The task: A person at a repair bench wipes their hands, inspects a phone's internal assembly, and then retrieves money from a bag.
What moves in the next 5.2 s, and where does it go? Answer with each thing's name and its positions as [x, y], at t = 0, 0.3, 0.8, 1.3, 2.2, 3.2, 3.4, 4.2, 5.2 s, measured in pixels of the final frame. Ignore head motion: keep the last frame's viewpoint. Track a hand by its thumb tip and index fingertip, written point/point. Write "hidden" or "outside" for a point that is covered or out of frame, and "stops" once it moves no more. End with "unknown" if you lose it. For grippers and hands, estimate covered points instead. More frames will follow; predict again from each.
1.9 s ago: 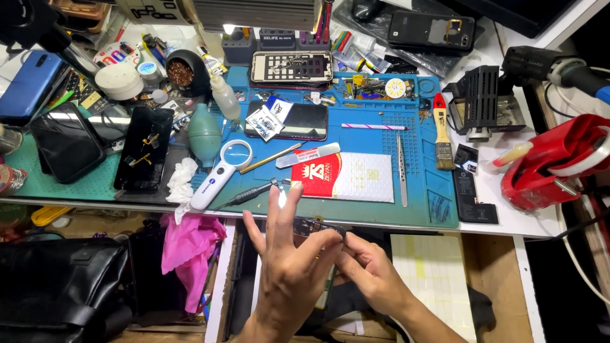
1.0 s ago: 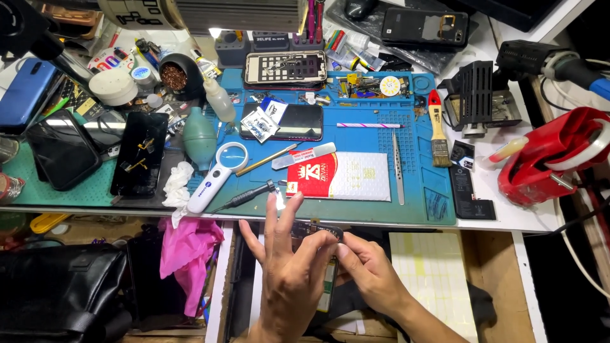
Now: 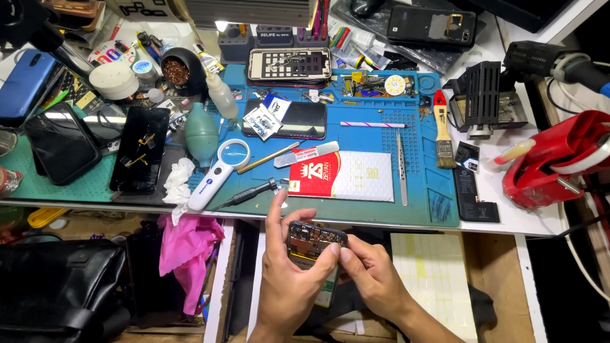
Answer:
left hand: [334, 247]/[282, 190] [301, 249]/[270, 199] [323, 278]/[294, 223] [337, 257]/[286, 195] [326, 257]/[275, 193] [324, 259]/[272, 196] [324, 260]/[272, 197] [331, 250]/[270, 188] [327, 251]/[270, 191]
right hand: [340, 253]/[332, 263] [356, 230]/[336, 230] [355, 229]/[336, 225] [347, 240]/[325, 225] [335, 263]/[320, 224] [338, 251]/[319, 228] [338, 251]/[319, 230] [336, 254]/[317, 229] [333, 259]/[314, 235]

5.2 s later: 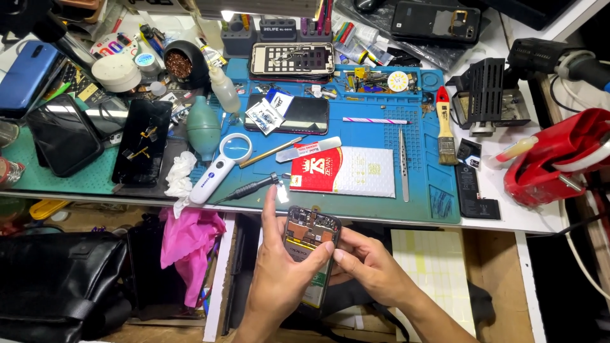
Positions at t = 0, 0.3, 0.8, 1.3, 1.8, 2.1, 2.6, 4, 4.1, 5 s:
opened Oppo phone with exposed battery: [308, 255] [308, 254] [308, 256] [307, 259] [306, 259] [305, 260] [305, 262] [310, 274] [310, 275] [316, 266]
left hand: [328, 245]/[271, 186] [329, 245]/[273, 183] [327, 245]/[267, 183] [328, 244]/[266, 183] [327, 245]/[268, 186] [325, 248]/[269, 188] [323, 248]/[264, 189] [322, 246]/[253, 185] [322, 247]/[250, 185] [331, 233]/[330, 236]

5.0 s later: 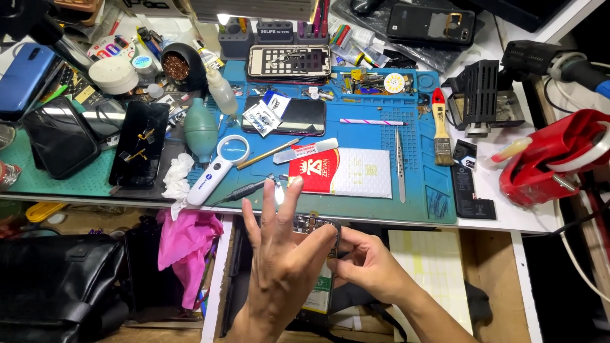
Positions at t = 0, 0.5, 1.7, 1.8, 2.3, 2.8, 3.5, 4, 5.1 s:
left hand: [329, 234]/[328, 236] [324, 232]/[324, 241] [330, 244]/[327, 243] [330, 243]/[327, 243] [310, 250]/[250, 199] [322, 253]/[252, 199] [329, 246]/[250, 192] [327, 246]/[251, 194] [320, 244]/[267, 196]
right hand: [327, 261]/[314, 240] [328, 262]/[314, 237] [334, 247]/[325, 257] [334, 246]/[323, 256] [335, 245]/[316, 244] [339, 243]/[330, 253] [333, 251]/[318, 254] [332, 253]/[314, 253] [332, 250]/[313, 246]

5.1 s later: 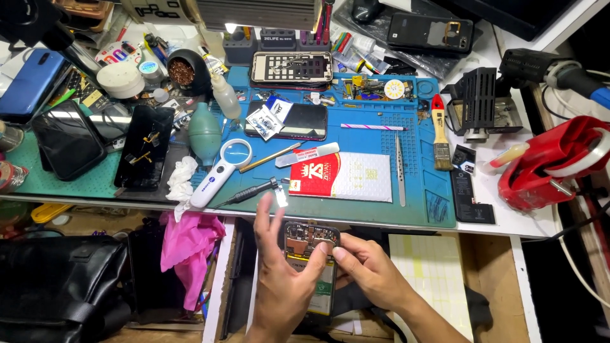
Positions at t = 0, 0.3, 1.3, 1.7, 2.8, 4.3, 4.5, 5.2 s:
opened Oppo phone with exposed battery: [310, 268] [312, 269] [315, 272] [316, 273] [313, 269] [324, 255] [331, 236] [329, 230]
left hand: [322, 246]/[269, 198] [329, 245]/[329, 245] [333, 248]/[329, 248] [332, 249]/[325, 242] [331, 256]/[258, 201] [327, 269]/[295, 213] [339, 282]/[285, 213] [329, 267]/[282, 217]
right hand: [333, 251]/[314, 248] [334, 252]/[318, 256] [339, 249]/[331, 263] [340, 249]/[334, 264] [341, 259]/[330, 267] [358, 226]/[338, 232] [371, 212]/[352, 215] [375, 222]/[348, 218]

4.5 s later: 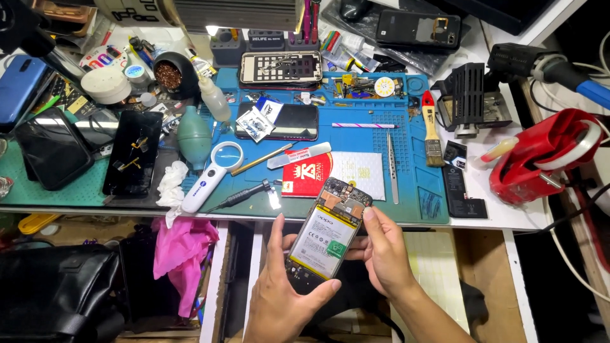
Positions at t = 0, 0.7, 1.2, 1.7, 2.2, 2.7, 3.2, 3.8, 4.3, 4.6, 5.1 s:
opened Oppo phone with exposed battery: [326, 236] [324, 230] [342, 183] [343, 170] [335, 179] stops
black fabric bag: [345, 295] [345, 295] [345, 295] [345, 295] [345, 295] [342, 342] [337, 305] [333, 285] [327, 290] [339, 293] [332, 283]
folded pink banknotes: hidden hidden hidden hidden [288, 250] [307, 287] [286, 233] hidden hidden hidden hidden
left hand: [335, 283]/[278, 216] [324, 268]/[275, 219] [336, 223]/[307, 150] [339, 206]/[328, 137] [301, 286]/[305, 272] [318, 327]/[320, 295] [310, 304]/[320, 260] [312, 288]/[331, 273] [308, 261]/[315, 242] [321, 298]/[315, 299] [293, 291]/[319, 284]
right hand: [365, 211]/[346, 215] [369, 221]/[342, 218] [419, 192]/[423, 167] [443, 192]/[446, 171] [354, 249]/[340, 255] [333, 294]/[340, 298] [339, 253]/[340, 249] [339, 245]/[342, 249] [338, 252]/[324, 242] [349, 240]/[336, 237] [349, 239]/[340, 238]

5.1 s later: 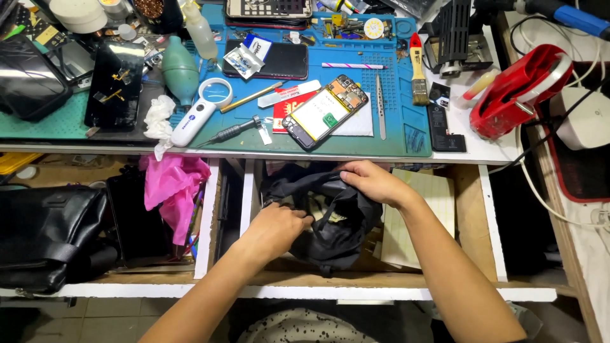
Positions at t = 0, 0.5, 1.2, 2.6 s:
black fabric bag: [324, 217] [319, 233] [299, 238] [299, 238]
black leather bag: [52, 237] [52, 237] [23, 224] [67, 246]
left hand: [286, 228]/[311, 222] [91, 269]/[84, 229] outside [5, 270]/[23, 261]
right hand: [341, 176]/[331, 177] [315, 195]/[311, 198] [279, 229]/[273, 232] [284, 222]/[280, 229]

